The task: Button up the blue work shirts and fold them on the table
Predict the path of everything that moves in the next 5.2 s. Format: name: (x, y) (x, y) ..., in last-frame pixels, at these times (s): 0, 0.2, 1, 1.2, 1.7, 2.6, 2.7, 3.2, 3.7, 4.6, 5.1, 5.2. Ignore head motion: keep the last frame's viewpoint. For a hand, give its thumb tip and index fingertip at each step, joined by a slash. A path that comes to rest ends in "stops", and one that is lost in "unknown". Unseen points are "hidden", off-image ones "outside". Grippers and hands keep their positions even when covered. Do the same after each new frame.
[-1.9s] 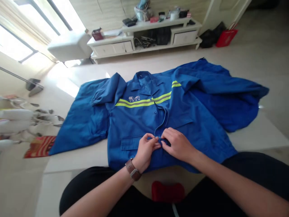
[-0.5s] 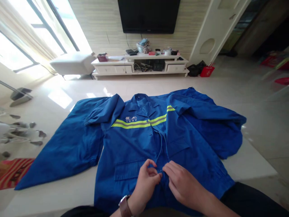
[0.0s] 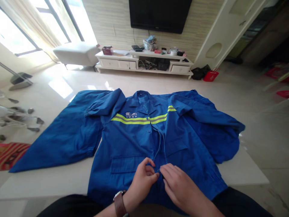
left hand: (161, 174)/(154, 167) (160, 174)/(155, 167) (162, 177)/(157, 169) (163, 177)/(157, 170) (161, 177)/(156, 169) (160, 175)/(155, 167) (160, 175)/(155, 167) (160, 175)/(154, 167) (160, 175)/(155, 167) (160, 174)/(155, 165) (158, 172)/(153, 161) (159, 171)/(153, 161)
right hand: (168, 181)/(162, 182) (166, 176)/(161, 180) (170, 186)/(157, 173) (171, 189)/(159, 174) (167, 183)/(157, 171) (164, 175)/(160, 178) (164, 175)/(160, 178) (166, 178)/(159, 176) (165, 176)/(162, 180) (162, 172)/(158, 172) (161, 169)/(162, 172) (161, 168)/(161, 171)

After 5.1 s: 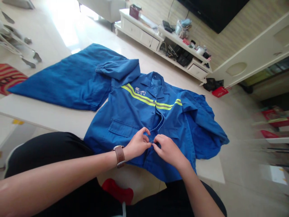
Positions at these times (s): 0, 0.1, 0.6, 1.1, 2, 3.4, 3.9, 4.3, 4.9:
blue work shirt with yellow reflective stripes: (154, 118) (153, 119) (153, 119) (155, 120) (156, 120) (154, 121) (154, 122) (153, 124) (152, 127)
left hand: (151, 146)/(150, 136) (152, 145)/(149, 137) (153, 142)/(146, 137) (150, 141)/(143, 134) (152, 146)/(146, 136) (148, 150)/(150, 146) (148, 154)/(153, 150) (149, 159)/(152, 155) (146, 148)/(148, 149)
right hand: (154, 144)/(154, 147) (154, 144)/(154, 146) (153, 144)/(152, 148) (154, 144)/(154, 148) (154, 140)/(153, 142) (158, 140)/(157, 140) (156, 141)/(155, 140) (156, 141)/(156, 141) (160, 141)/(155, 141)

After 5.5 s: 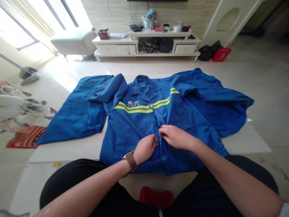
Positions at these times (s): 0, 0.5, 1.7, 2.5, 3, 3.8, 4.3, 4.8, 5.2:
left hand: (157, 143)/(157, 143) (156, 138)/(156, 137) (156, 133)/(155, 133) (156, 135)/(158, 134) (159, 132)/(155, 133) (158, 135)/(153, 130) (159, 133)/(156, 134) (158, 132)/(157, 137) (156, 133)/(156, 137)
right hand: (164, 135)/(161, 139) (161, 139)/(155, 136) (165, 137)/(161, 125) (161, 140)/(157, 129) (160, 137)/(157, 131) (160, 134)/(157, 130) (161, 134)/(156, 132) (159, 134)/(155, 133) (159, 133)/(156, 134)

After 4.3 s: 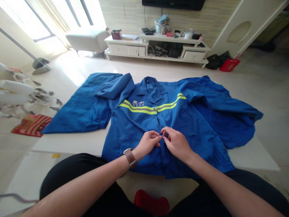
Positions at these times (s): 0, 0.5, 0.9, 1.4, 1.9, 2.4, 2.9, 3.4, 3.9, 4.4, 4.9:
blue work shirt with yellow reflective stripes: (157, 122) (156, 123) (156, 122) (156, 123) (156, 122) (157, 122) (160, 125) (161, 131) (161, 134) stops
left hand: (165, 136)/(161, 137) (162, 135)/(161, 140) (161, 136)/(160, 140) (164, 138)/(161, 142) (164, 140)/(161, 141) (161, 140)/(159, 143) (160, 156)/(161, 149) (163, 166)/(161, 165) (157, 143)/(158, 138) (150, 144)/(160, 140) (157, 146)/(165, 145)
right hand: (165, 137)/(161, 135) (164, 137)/(160, 136) (164, 137)/(161, 137) (164, 136)/(161, 134) (163, 134)/(165, 130) (170, 132)/(164, 127) (176, 130)/(171, 129) (162, 134)/(166, 131) (169, 131)/(167, 132) (170, 130)/(169, 127) (170, 132)/(169, 128)

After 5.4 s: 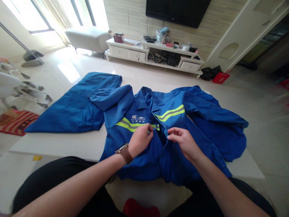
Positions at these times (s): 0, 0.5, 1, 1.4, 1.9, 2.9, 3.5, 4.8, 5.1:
left hand: (152, 134)/(153, 134) (156, 139)/(158, 139) (158, 138)/(159, 137) (161, 136)/(158, 137) (159, 134)/(155, 135) (157, 136)/(152, 132) (159, 134)/(152, 132) (159, 135)/(158, 134) (159, 135)/(155, 132)
right hand: (167, 136)/(166, 133) (160, 140)/(160, 136) (159, 141)/(158, 137) (158, 141)/(158, 138) (158, 139)/(158, 136) (159, 139)/(158, 138) (159, 140)/(159, 141) (160, 137)/(158, 135) (160, 138)/(159, 137)

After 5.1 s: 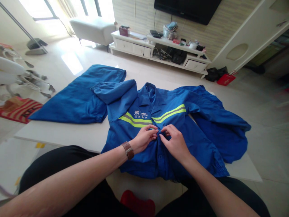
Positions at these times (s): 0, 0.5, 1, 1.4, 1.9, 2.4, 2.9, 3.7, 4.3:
left hand: (161, 131)/(157, 129) (160, 130)/(153, 127) (158, 132)/(152, 128) (160, 133)/(153, 130) (162, 133)/(159, 137) (160, 132)/(158, 136) (161, 134)/(157, 136) (159, 135)/(157, 137) (155, 142)/(153, 145)
right hand: (162, 134)/(161, 133) (162, 133)/(160, 132) (162, 133)/(161, 134) (162, 133)/(161, 134) (162, 133)/(161, 134) (161, 133)/(160, 132) (161, 133)/(158, 130) (161, 135)/(156, 129) (157, 126)/(160, 124)

